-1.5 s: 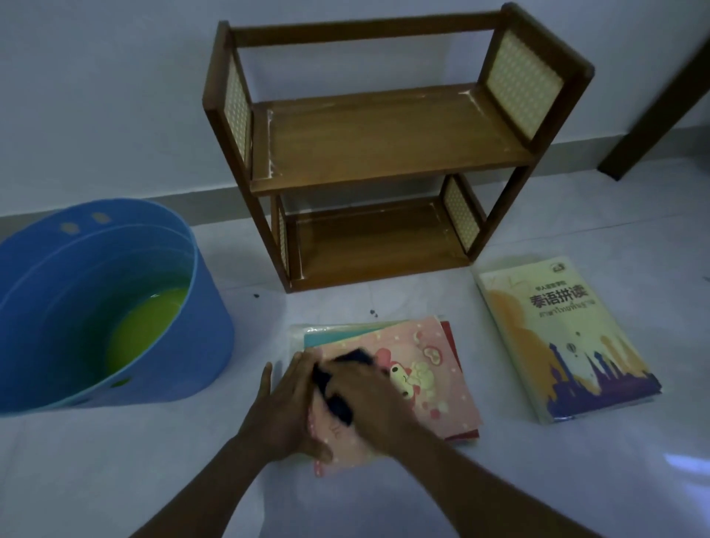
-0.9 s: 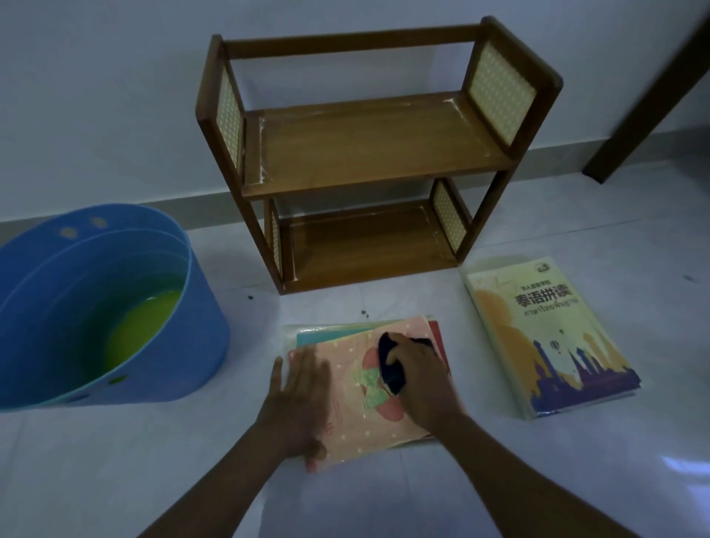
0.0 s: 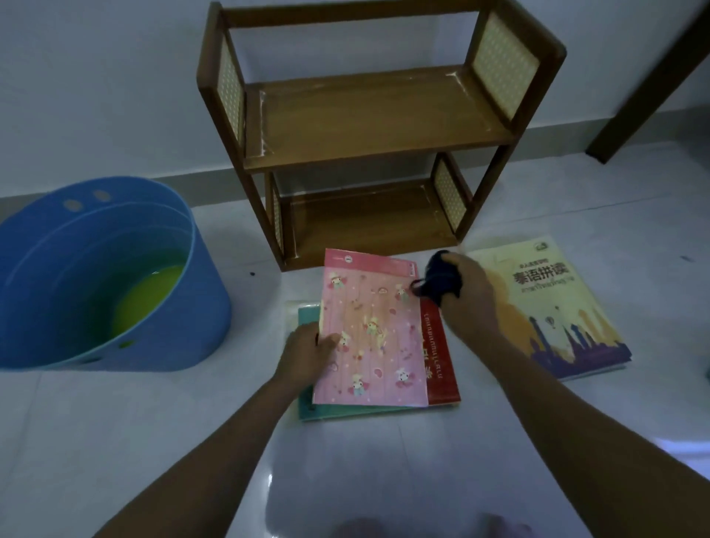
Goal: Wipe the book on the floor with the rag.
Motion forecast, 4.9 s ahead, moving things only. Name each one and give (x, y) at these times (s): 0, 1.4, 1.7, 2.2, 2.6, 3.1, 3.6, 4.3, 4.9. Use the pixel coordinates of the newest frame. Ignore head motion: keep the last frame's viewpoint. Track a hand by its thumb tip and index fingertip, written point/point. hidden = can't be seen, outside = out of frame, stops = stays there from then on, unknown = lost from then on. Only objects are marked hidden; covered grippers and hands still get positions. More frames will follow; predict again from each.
dark navy rag: (439, 278) (391, 363) (453, 348) (483, 359) (483, 359) (483, 359) (483, 359) (462, 346) (343, 382)
pink My Melody book: (372, 329) (367, 342) (371, 344) (375, 278) (377, 297) (397, 280) (537, 295) (545, 309) (545, 309)
teal and red Thailand book: (437, 361) (437, 361) (437, 361) (437, 361) (437, 361) (437, 361) (437, 361) (437, 361) (378, 331)
left hand: (342, 329)/(337, 329) (326, 384)/(323, 310) (350, 414)/(368, 353) (333, 260)/(354, 249) (337, 315)/(344, 304) (368, 299)/(368, 290) (511, 294)/(503, 278) (364, 370)/(301, 307) (343, 406)/(297, 327)
right hand: (447, 290)/(443, 261) (387, 382)/(376, 357) (454, 367)/(461, 329) (428, 277)/(421, 268) (427, 293)/(418, 302) (465, 270)/(455, 264) (568, 273)/(584, 261) (456, 366)/(464, 333) (352, 409)/(330, 387)

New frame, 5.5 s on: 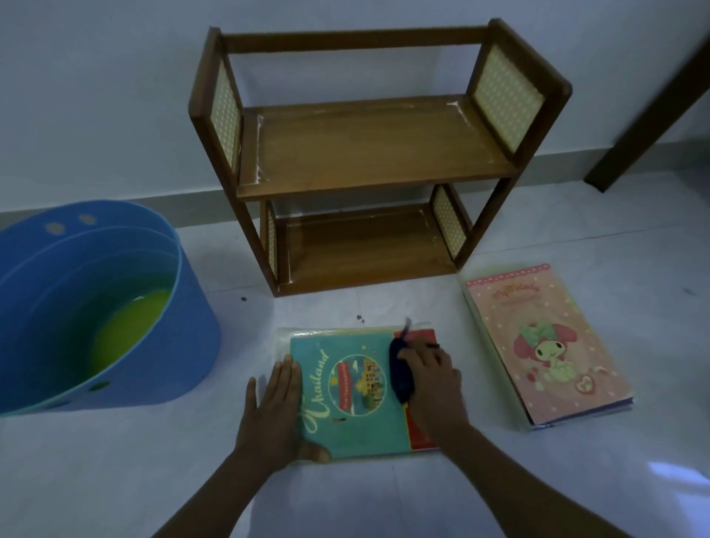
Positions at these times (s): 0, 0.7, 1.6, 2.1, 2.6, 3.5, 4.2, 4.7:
dark navy rag: (402, 368) (447, 372) (412, 356) (376, 341) (367, 351) (448, 375) (474, 397) (474, 397)
teal and red Thailand book: (364, 392) (372, 393) (351, 379) (348, 381) (347, 381) (359, 383) (377, 296) (393, 303)
left hand: (338, 456)/(293, 364) (345, 479)/(354, 403) (308, 378)/(303, 355) (298, 394)/(291, 369) (297, 391)/(287, 370) (315, 485)/(301, 407) (296, 301)/(290, 279) (340, 322)/(342, 309)
right hand: (407, 389)/(400, 352) (450, 387)/(446, 366) (425, 377)/(415, 335) (385, 357)/(374, 323) (366, 381)/(356, 340) (461, 383)/(443, 347) (417, 310)/(413, 292) (428, 305)/(430, 289)

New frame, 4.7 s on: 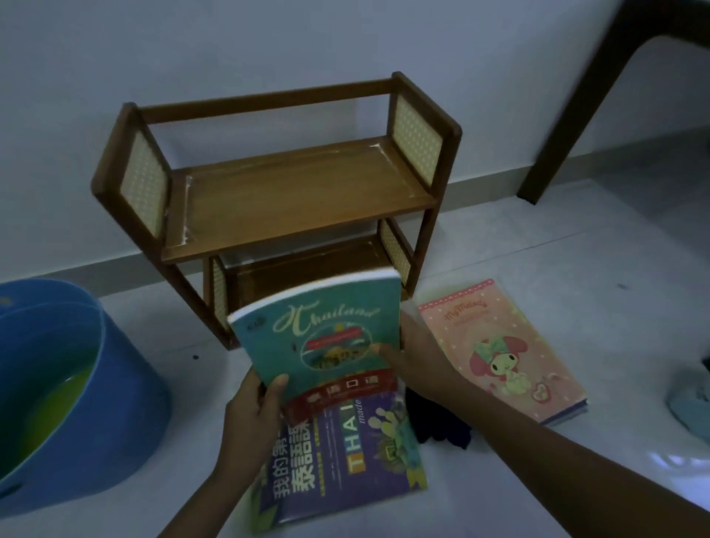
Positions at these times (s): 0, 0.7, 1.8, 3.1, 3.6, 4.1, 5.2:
dark navy rag: (437, 423) (437, 423) (330, 428) (419, 421) (437, 441) (431, 449) (318, 384)
teal and red Thailand book: (327, 347) (503, 363) stops
purple Thai textbook in plastic sleeve: (342, 457) (342, 457) (322, 440) (331, 440) (339, 386) (324, 425) (318, 432)
left hand: (283, 372)/(284, 358) (473, 376)/(446, 331) (284, 516)/(245, 430) outside/(316, 474) (309, 419)/(314, 426) (272, 427)/(270, 442) (290, 493)/(258, 441)
right hand: (371, 341)/(372, 324) (526, 352)/(531, 329) (348, 442)/(320, 410) (432, 428)/(437, 396) (416, 429)/(431, 394) (359, 393)/(368, 365) (327, 399)/(304, 371)

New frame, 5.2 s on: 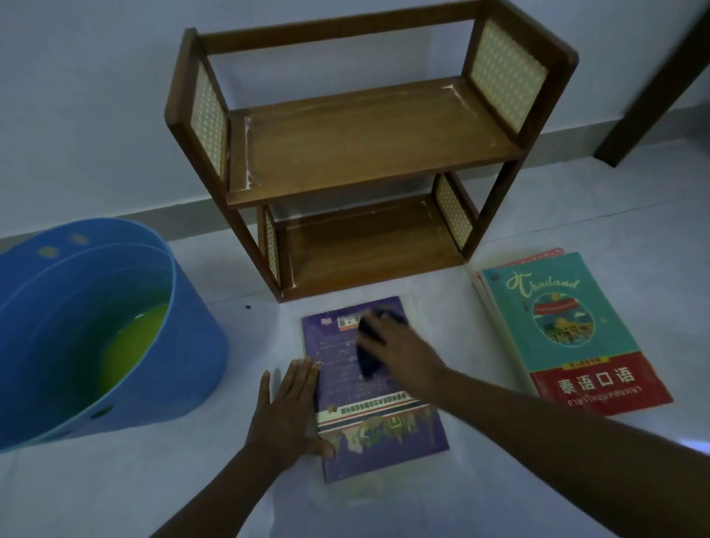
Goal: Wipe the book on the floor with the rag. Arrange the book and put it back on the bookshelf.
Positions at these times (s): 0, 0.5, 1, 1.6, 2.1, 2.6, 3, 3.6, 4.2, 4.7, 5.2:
dark navy rag: (374, 342) (376, 324) (475, 379) (477, 380) (493, 397) stops
teal and red Thailand book: (570, 334) (570, 334) (570, 334) (570, 334) (570, 334) (570, 334) (570, 334) (562, 338) (573, 344) (515, 276) (349, 359)
purple Thai textbook in plastic sleeve: (372, 388) (375, 389) (375, 388) (391, 381) (414, 330) (365, 318) (380, 383) (394, 375) stops
left hand: (344, 442)/(309, 390) (343, 445)/(305, 387) (346, 440)/(304, 368) (331, 430)/(344, 389) (314, 340)/(333, 319) (306, 330)/(307, 331) (324, 359)/(313, 375) (476, 333)/(460, 313) (547, 336)/(535, 316) (468, 307)/(476, 277) (301, 392)/(291, 369)
right hand: (380, 358)/(357, 328) (379, 348)/(358, 316) (511, 455)/(475, 395) (479, 407)/(457, 362) (462, 365)/(459, 313) (432, 314)/(428, 302) (426, 347)/(422, 342) (586, 304)/(603, 282) (618, 326)/(620, 316) (603, 274)/(601, 253) (429, 335)/(412, 316)

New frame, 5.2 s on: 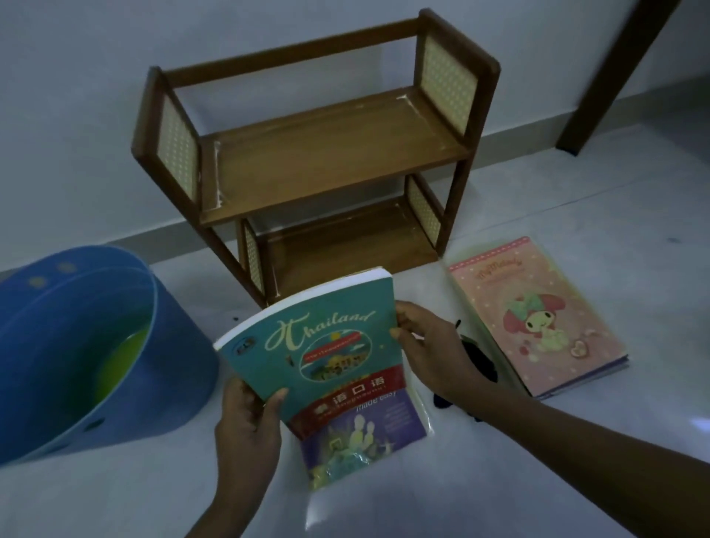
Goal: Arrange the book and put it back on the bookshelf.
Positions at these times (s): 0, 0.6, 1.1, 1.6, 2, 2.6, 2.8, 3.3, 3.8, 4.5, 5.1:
pink My Melody book: (536, 317) (536, 317) (536, 317) (535, 312) (539, 310) (423, 317) (357, 369) (345, 385) (347, 344) (365, 346) (355, 332)
teal and red Thailand book: (327, 357) (338, 375) (346, 388) (327, 376) (327, 376) (327, 376) (327, 376) (280, 357) (351, 309) (379, 303) (356, 293)
purple Thai textbook in plastic sleeve: (361, 438) (361, 438) (361, 438) (361, 438) (361, 438) (361, 438) (361, 438) (332, 284) (326, 292) (380, 282) (343, 273)
left hand: (282, 390)/(268, 369) (291, 378)/(280, 355) (327, 359)/(306, 334) (500, 321)/(496, 319) (500, 322)/(498, 328) (369, 341)/(368, 326) (305, 392)/(308, 377) (307, 390)/(310, 389) (310, 351)/(312, 324) (360, 339)/(345, 246) (291, 345)/(280, 330)
right hand: (397, 327)/(378, 311) (379, 325)/(369, 312) (443, 316)/(436, 283) (542, 297)/(566, 293) (546, 297)/(563, 289) (454, 305)/(469, 294) (385, 348)/(392, 337) (374, 370)/(368, 364) (404, 345)/(381, 322) (377, 355)/(381, 330) (415, 341)/(411, 328)

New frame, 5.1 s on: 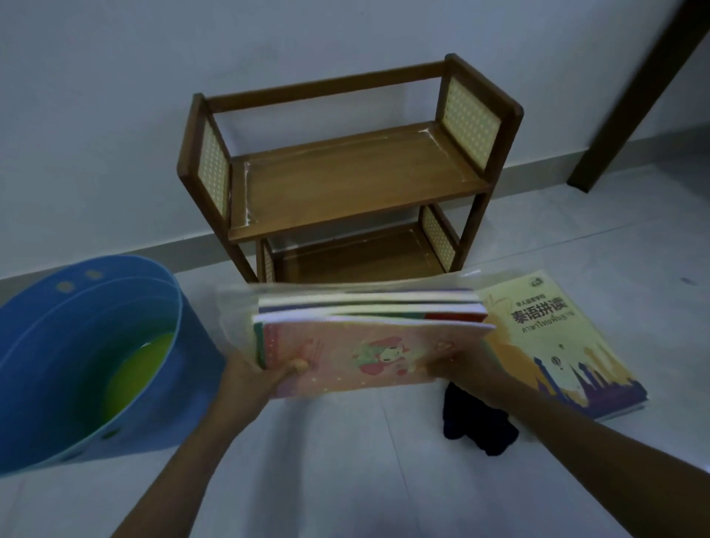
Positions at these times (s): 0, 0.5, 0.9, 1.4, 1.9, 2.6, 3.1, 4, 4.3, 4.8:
pink My Melody book: (372, 355) (365, 385) (361, 309) (355, 179) (356, 171) (348, 153) (351, 160) stops
teal and red Thailand book: (372, 315) (362, 368) (362, 335) (361, 285) (361, 223) (353, 195) stops
purple Thai textbook in plastic sleeve: (366, 296) (359, 350) (310, 285) (213, 158) (355, 236) (351, 207) stops
yellow book with purple skyline: (556, 349) (556, 349) (556, 349) (556, 349) (556, 349) (556, 349) (534, 351) (565, 304) (498, 256) (356, 358)
left hand: (307, 364)/(298, 349) (306, 391)/(303, 373) unknown
right hand: (429, 368)/(426, 354) (414, 368)/(418, 359) unknown

